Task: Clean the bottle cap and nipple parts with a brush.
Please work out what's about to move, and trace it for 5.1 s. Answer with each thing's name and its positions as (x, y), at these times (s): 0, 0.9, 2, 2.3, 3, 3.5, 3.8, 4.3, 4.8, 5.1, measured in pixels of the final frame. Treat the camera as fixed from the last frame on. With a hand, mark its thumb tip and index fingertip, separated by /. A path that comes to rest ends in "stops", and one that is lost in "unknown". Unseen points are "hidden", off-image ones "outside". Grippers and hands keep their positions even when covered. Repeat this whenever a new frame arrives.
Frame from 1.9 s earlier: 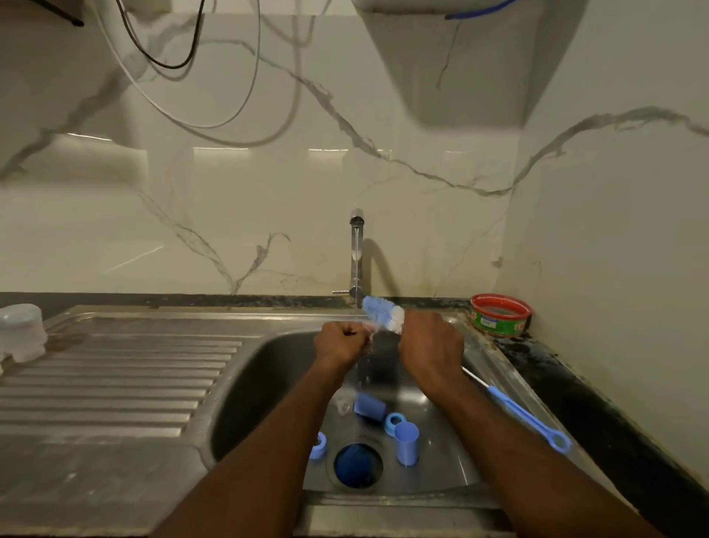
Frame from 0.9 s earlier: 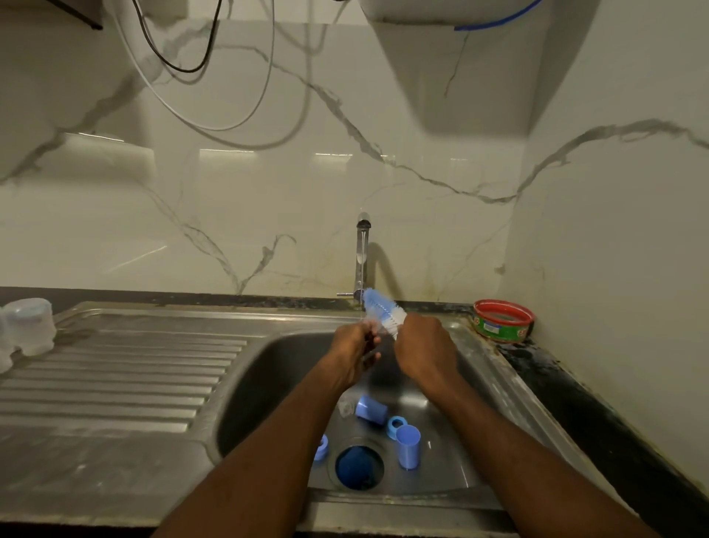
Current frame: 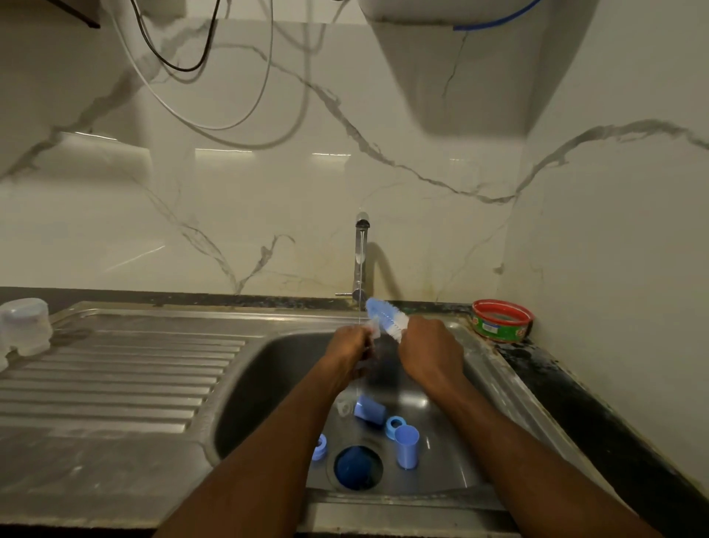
blue and white bottle brush: (392, 321) (390, 322) (384, 316) (395, 319) (382, 325) (387, 320) (400, 306) (410, 312) stops
clear silicone bottle nipple: (372, 329) (374, 334) (357, 315) (385, 330) (358, 326) (365, 330) (372, 317) (359, 327) stops
left hand: (372, 326)/(376, 338) (373, 331)/(373, 343) (361, 317)/(368, 319) (382, 324)/(389, 329) (361, 326)/(360, 329) (365, 327)/(367, 329) (370, 319)/(382, 324) (362, 328)/(370, 331) stops
right hand: (403, 338)/(410, 332) (403, 337)/(409, 325) (394, 332)/(404, 323) (406, 333)/(411, 325) (399, 342)/(402, 329) (401, 343)/(409, 329) (410, 328)/(422, 315) (425, 333)/(428, 323) stops

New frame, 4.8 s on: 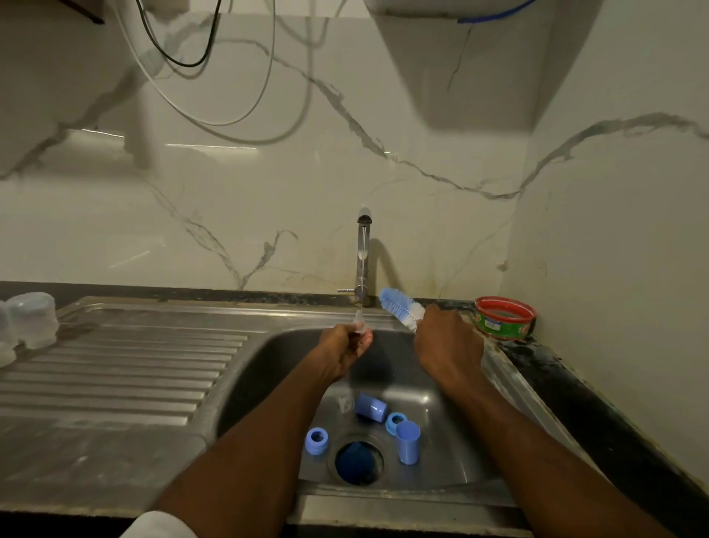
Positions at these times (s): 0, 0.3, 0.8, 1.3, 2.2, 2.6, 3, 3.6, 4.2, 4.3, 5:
blue and white bottle brush: (408, 312) (409, 311) (404, 311) (395, 322) (402, 332) (392, 333) stops
clear silicone bottle nipple: (360, 324) (362, 325) (362, 330) (348, 317) (359, 322) (356, 333) (357, 336) (356, 334) stops
left hand: (363, 326)/(368, 327) (366, 327)/(371, 328) (368, 336)/(362, 323) (362, 324)/(356, 297) (367, 329)/(372, 311) (366, 339)/(364, 328) (364, 343)/(360, 330) (358, 332)/(356, 318) (359, 334)/(362, 323) stops
right hand: (419, 332)/(431, 317) (422, 330)/(432, 316) (418, 318)/(428, 308) (405, 321)/(411, 306) (417, 333)/(424, 343) (404, 337)/(414, 326) (400, 339)/(413, 324) (404, 348)/(410, 339) (405, 330)/(416, 336) (406, 335)/(411, 348) (407, 330)/(414, 344)

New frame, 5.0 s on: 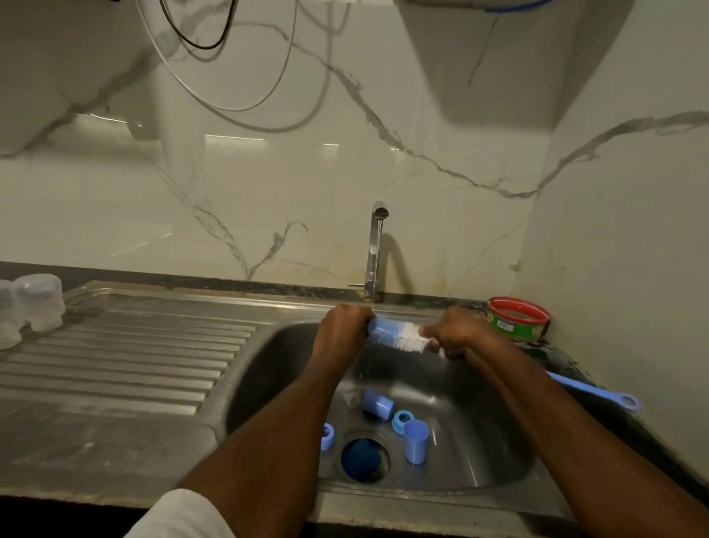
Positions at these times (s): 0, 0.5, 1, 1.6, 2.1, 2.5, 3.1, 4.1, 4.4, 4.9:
blue and white bottle brush: (404, 335) (400, 325) (410, 336) (406, 340) (402, 328) (411, 334) (425, 335) (420, 354) (416, 357) (399, 353)
clear silicone bottle nipple: (370, 326) (368, 325) (374, 335) (374, 328) (369, 327) (373, 326) (361, 336) (368, 318) (368, 347) (354, 333)
left hand: (372, 328)/(373, 318) (370, 331)/(374, 317) (375, 343)/(377, 329) (375, 328)/(376, 316) (370, 332)/(373, 319) (378, 332)/(378, 319) (361, 340)/(361, 324) (369, 327)/(362, 317) (366, 344)/(359, 326) (353, 331)/(340, 331)
right hand: (420, 328)/(427, 342) (415, 327)/(421, 319) (420, 356)/(426, 317) (423, 339)/(433, 354) (415, 325)/(422, 320) (426, 331)/(441, 338) (438, 330)/(449, 323) (431, 344)/(444, 334) (429, 345)/(440, 337) (419, 348)/(425, 340)

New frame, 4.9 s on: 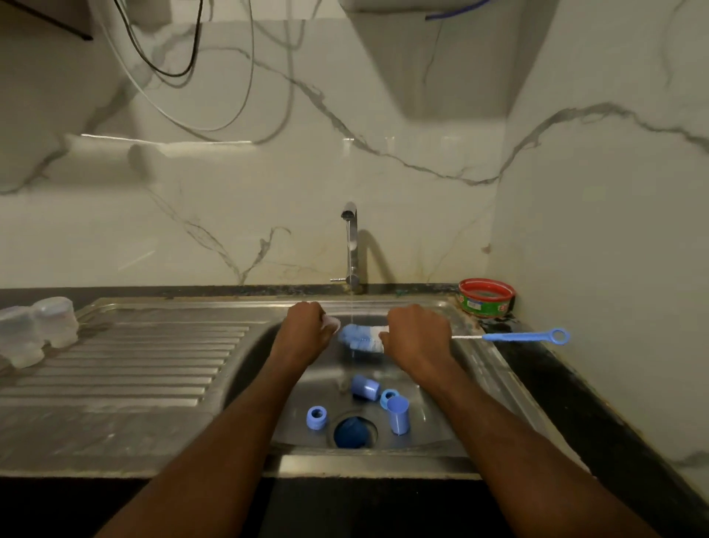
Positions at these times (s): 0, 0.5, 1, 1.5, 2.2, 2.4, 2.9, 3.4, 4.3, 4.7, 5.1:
blue and white bottle brush: (372, 338) (369, 344) (370, 347) (374, 341) (133, 330) (83, 340) (96, 340) (226, 319) (378, 358) (376, 355) (378, 352)
clear silicone bottle nipple: (331, 324) (328, 341) (328, 345) (320, 348) hidden hidden hidden (37, 374) stops
clear silicone bottle nipple: (343, 384) (343, 384) (343, 384) (343, 384) hidden hidden hidden hidden (341, 376) (344, 362) (347, 348)
left hand: (333, 323)/(322, 324) (331, 334)/(324, 337) (333, 333)/(324, 332) (326, 348)/(312, 343) (70, 344)/(71, 329) (15, 359)/(19, 336) (20, 361)/(32, 343) (178, 327)/(181, 324) (336, 378)/(346, 372) (329, 380)/(341, 369) (350, 349)/(348, 339)
right hand: (389, 332)/(395, 324) (384, 332)/(392, 325) (386, 332)/(395, 325) (392, 337)/(397, 334) (150, 330)/(172, 321) (106, 336)/(122, 325) (113, 341)/(129, 331) (240, 317)/(253, 315) (393, 351)/(399, 344) stops

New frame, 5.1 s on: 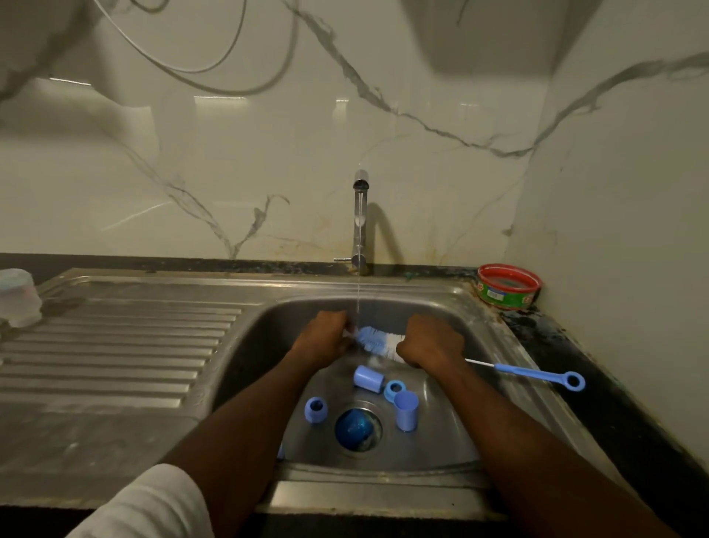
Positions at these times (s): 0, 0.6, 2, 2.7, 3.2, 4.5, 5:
blue and white bottle brush: (388, 345) (392, 348) (392, 303) (389, 297) (398, 322) (384, 297) (375, 297)
clear silicone bottle nipple: (350, 336) (360, 315) (349, 308) (359, 305) hidden (356, 297) (347, 296)
left hand: (354, 338)/(352, 327) (363, 321)/(359, 303) (352, 303)/(353, 314) (348, 296)/(351, 306) (358, 395)/(365, 389) (358, 304)/(358, 302) (341, 279)/(344, 294)
right hand: (405, 343)/(412, 332) (408, 344)/(417, 334) (406, 318)/(418, 303) (397, 312)/(414, 295) (406, 326)/(419, 320) (399, 312)/(406, 294) (389, 311)/(397, 295)

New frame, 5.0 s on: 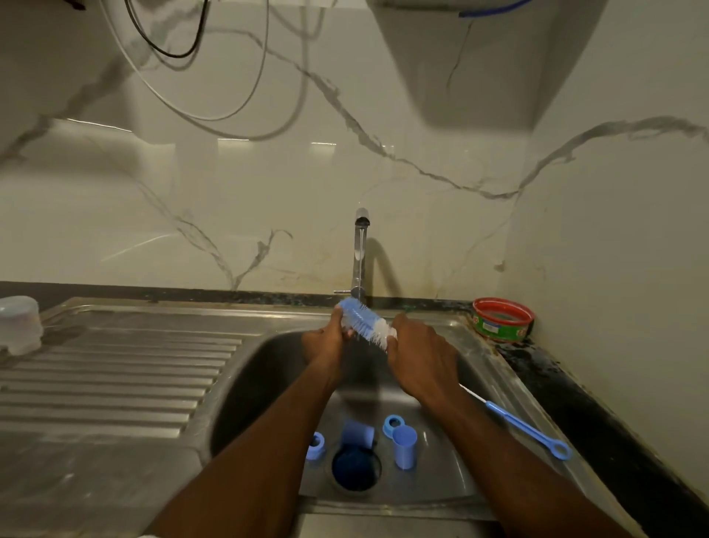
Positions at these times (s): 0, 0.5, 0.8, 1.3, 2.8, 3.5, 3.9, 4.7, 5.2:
blue and white bottle brush: (374, 327) (375, 323) (379, 320) (378, 323) (390, 320) (376, 321) (376, 310) (389, 307) (391, 308)
clear silicone bottle nipple: (347, 327) (359, 332) (356, 330) (343, 324) (357, 316) (347, 313) (352, 315) (365, 322) (355, 318)
left hand: (341, 310)/(344, 325) (361, 325)/(360, 333) (356, 330)/(355, 333) (362, 327)/(341, 318) (369, 326)/(360, 310) (360, 323)/(348, 308) (352, 315)/(353, 313) (367, 324)/(357, 314) (364, 320)/(347, 308)
right hand: (389, 341)/(396, 325) (390, 342)/(398, 321) (397, 341)/(404, 322) (398, 342)/(404, 321) (399, 339)/(412, 321) (388, 337)/(399, 317) (384, 329)/(399, 312) (400, 328)/(414, 309) (405, 329)/(415, 313)

